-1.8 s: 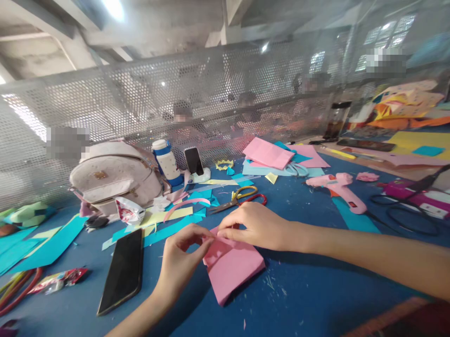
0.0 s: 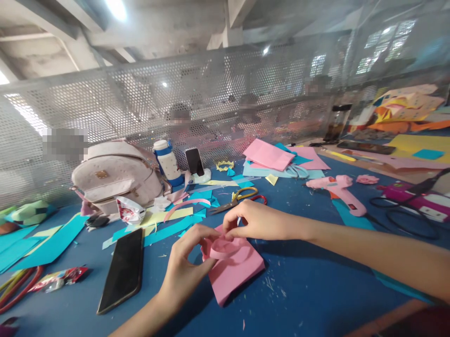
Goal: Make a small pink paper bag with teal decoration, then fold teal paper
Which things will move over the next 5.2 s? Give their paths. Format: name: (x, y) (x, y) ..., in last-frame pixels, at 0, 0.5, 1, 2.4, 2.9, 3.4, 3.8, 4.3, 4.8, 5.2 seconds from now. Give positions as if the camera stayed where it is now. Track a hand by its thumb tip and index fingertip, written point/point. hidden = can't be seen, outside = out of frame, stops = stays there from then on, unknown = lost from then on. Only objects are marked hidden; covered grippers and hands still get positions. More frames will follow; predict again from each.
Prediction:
pink paper strip loop: (223, 250) (225, 252) (228, 253) (232, 264) (232, 262) (232, 264) (234, 259) (234, 250) stops
left hand: (220, 250)/(222, 239) (215, 249)/(220, 245) (215, 252)/(223, 247) (227, 279)/(228, 273) (225, 272)/(227, 278) (230, 291)/(226, 277) (225, 277)/(223, 272) (222, 264)/(223, 269) (223, 268)/(223, 271) (224, 269)/(222, 266)
right hand: (226, 238)/(226, 240) (228, 243)/(225, 246) (230, 242)/(229, 245) (233, 256)/(236, 260) (234, 250)/(235, 260) (249, 260)/(247, 255) (245, 248)/(250, 250) (245, 247)/(251, 249) (248, 253)/(251, 251) (251, 262)/(252, 257)

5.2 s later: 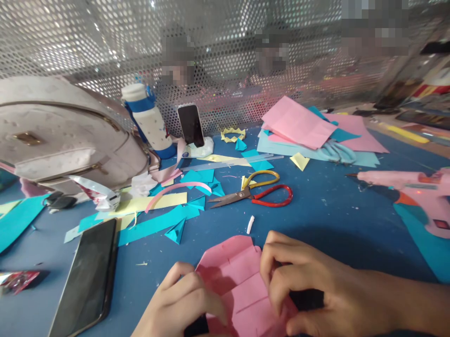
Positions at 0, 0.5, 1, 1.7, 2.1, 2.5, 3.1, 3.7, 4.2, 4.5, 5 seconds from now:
pink paper strip loop: (249, 295) (253, 324) outside (260, 312) (260, 313) (262, 324) (265, 325) (266, 324) (264, 315) (265, 316) (259, 311)
pink hot glue gun: (416, 190) (416, 190) (416, 190) (424, 184) outside (397, 294) (427, 322) (434, 329) (444, 330) outside (399, 183)
left hand: outside/(229, 322) outside/(236, 311) outside (224, 279)/(238, 290) (240, 285)/(244, 293) (241, 299)/(251, 313) (249, 304)/(252, 315) (254, 304)/(254, 310) (247, 295)/(246, 300) (246, 294)/(246, 300) (242, 287)/(242, 293)
right hand: outside/(284, 319) (296, 330)/(281, 323) outside (434, 204)/(414, 190) outside/(386, 276) outside/(339, 280) outside/(340, 284) outside/(344, 275) outside/(345, 282) outside/(353, 279) (386, 192)/(369, 193)

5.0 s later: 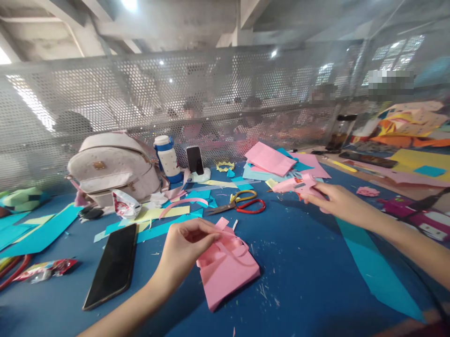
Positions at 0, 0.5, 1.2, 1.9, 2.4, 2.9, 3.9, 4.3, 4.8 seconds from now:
pink paper strip loop: (229, 243) (225, 237) (217, 221) (212, 218) (213, 220) (217, 228) stops
pink hot glue gun: (301, 187) (311, 200) stops
left hand: (221, 233)/(221, 236) (218, 230)/(218, 231) (210, 223)/(212, 223) (204, 211)/(195, 209) (207, 212)/(206, 216) (211, 224)/(213, 229) (213, 223)/(214, 232) stops
right hand: (300, 193)/(301, 198) (331, 202)/(331, 202) (229, 217)/(226, 220) (221, 207)/(223, 211) (222, 212)/(221, 215) (228, 219)/(227, 222) (226, 224)/(229, 222) stops

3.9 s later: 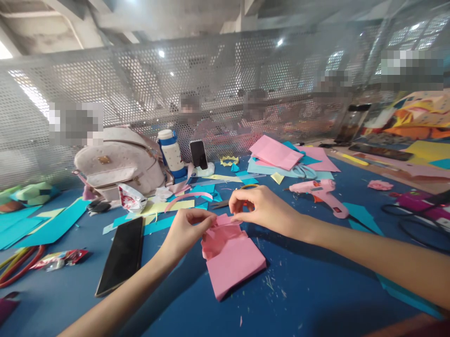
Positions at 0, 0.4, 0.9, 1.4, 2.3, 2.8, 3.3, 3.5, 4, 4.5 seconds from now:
pink paper strip loop: (224, 221) (224, 222) (225, 222) (227, 224) (228, 227) (229, 229) (227, 228) (227, 228) (224, 224) (224, 217)
left hand: (219, 216)/(220, 225) (220, 217)/(220, 226) (219, 217)/(220, 227) (220, 218)/(221, 228) (222, 219)/(224, 229) (222, 226)/(226, 226) (218, 225)/(224, 228) (216, 225)/(223, 228) (217, 223)/(220, 227) (218, 221)/(217, 226)
right hand: (232, 217)/(235, 215) (232, 218)/(235, 215) (232, 217)/(235, 215) (231, 217)/(234, 215) (232, 215)/(233, 214) (234, 216)/(233, 215) (230, 218)/(232, 218) (230, 218)/(232, 218) (230, 210)/(229, 211) (225, 221)/(223, 210)

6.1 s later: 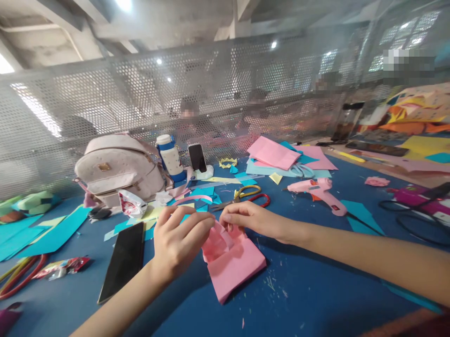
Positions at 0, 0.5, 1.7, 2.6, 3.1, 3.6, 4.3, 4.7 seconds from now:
pink paper bag: (233, 262) (233, 262) (233, 262) (234, 261) (226, 217) (218, 185) stops
pink paper strip loop: (222, 235) (220, 239) (219, 238) (211, 229) (198, 222) (227, 256) stops
left hand: (207, 221)/(213, 222) (212, 224)/(216, 228) (212, 224)/(218, 229) (197, 213)/(204, 214) (183, 207)/(189, 208) (216, 237)/(226, 242) (214, 236)/(222, 239) (218, 239)/(223, 245)
right hand: (220, 216)/(223, 228) (221, 233)/(224, 236) (222, 236)/(227, 239) (237, 246)/(233, 237) (243, 233)/(231, 213) (229, 194)/(223, 182) (239, 223)/(241, 226) (241, 222)/(241, 226)

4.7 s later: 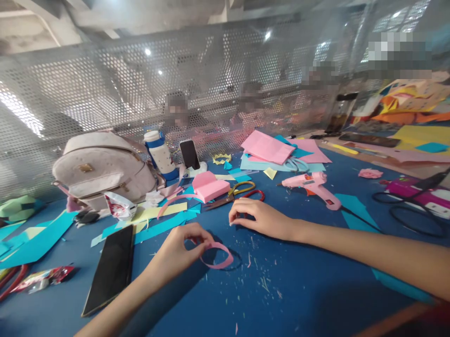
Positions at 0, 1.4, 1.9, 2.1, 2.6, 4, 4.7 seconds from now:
left hand: (210, 241)/(215, 247) (200, 224)/(211, 226) (188, 265)/(210, 269) (192, 268)/(213, 266) stops
right hand: (234, 222)/(234, 225) (223, 255)/(222, 265) (223, 257)/(220, 264) (223, 258)/(221, 266) (224, 255)/(222, 270) (225, 259)/(223, 272) (224, 259)/(222, 271)

